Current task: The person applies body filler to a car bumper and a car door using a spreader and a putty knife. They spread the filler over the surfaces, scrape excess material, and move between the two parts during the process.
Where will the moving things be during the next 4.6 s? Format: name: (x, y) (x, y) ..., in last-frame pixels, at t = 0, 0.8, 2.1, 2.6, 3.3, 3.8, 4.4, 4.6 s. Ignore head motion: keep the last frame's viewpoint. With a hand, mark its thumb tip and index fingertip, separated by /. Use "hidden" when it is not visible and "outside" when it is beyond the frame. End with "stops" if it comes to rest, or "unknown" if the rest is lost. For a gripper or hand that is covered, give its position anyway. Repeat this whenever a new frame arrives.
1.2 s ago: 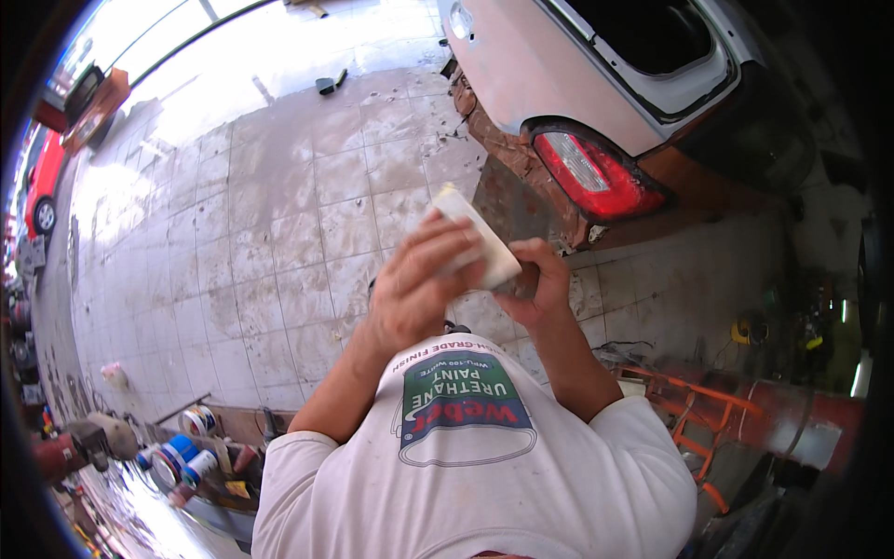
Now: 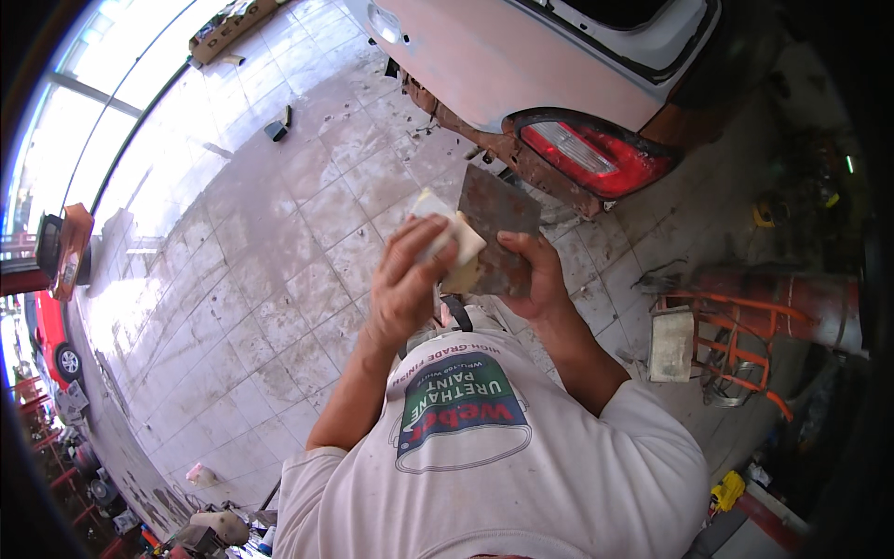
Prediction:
flat filler spreader blade: (447, 235) (428, 217) (374, 224) (315, 189) (312, 173) (363, 172) (344, 171) (354, 151)
rusty metal putty plate with filler: (494, 228) (490, 207) (491, 204) (393, 186) (460, 149) (459, 151) (482, 154) (444, 165)
left hand: (441, 268)/(461, 248) (445, 249)/(459, 234) (386, 254)/(397, 238) (303, 213)/(318, 196) (319, 216)/(317, 187) (358, 205)/(383, 197) (340, 208)/(352, 195) (343, 189)/(361, 159)
right hand: (502, 238)/(484, 210) (479, 223)/(473, 199) (504, 198)/(500, 187) (392, 196)/(405, 174) (465, 154)/(461, 136) (456, 149)/(473, 131) (498, 154)/(491, 140) (455, 173)/(443, 153)

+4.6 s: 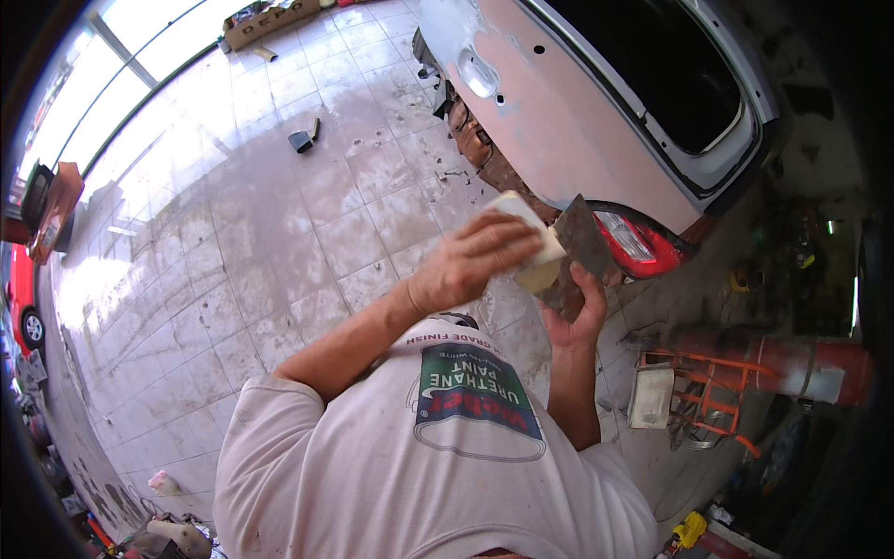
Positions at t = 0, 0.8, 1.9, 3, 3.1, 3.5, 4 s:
flat filler spreader blade: (524, 232) (478, 277) (484, 247) (475, 285) (505, 288) (487, 255) (461, 278)
rusty metal putty plate with filler: (570, 254) (582, 250) (563, 253) (575, 263) (559, 264) stops
left hand: (496, 261)/(538, 246) (480, 291)/(509, 287) (494, 280)/(520, 277) (459, 331)/(493, 294) (471, 348)/(521, 304) (477, 304)/(511, 281) (461, 319)/(483, 296)
right hand: (581, 265)/(568, 242) (597, 252)/(590, 237) (566, 251)/(560, 239) (580, 264)/(577, 248) (559, 268)/(559, 254) (547, 274)/(541, 264) (569, 264)/(558, 254)

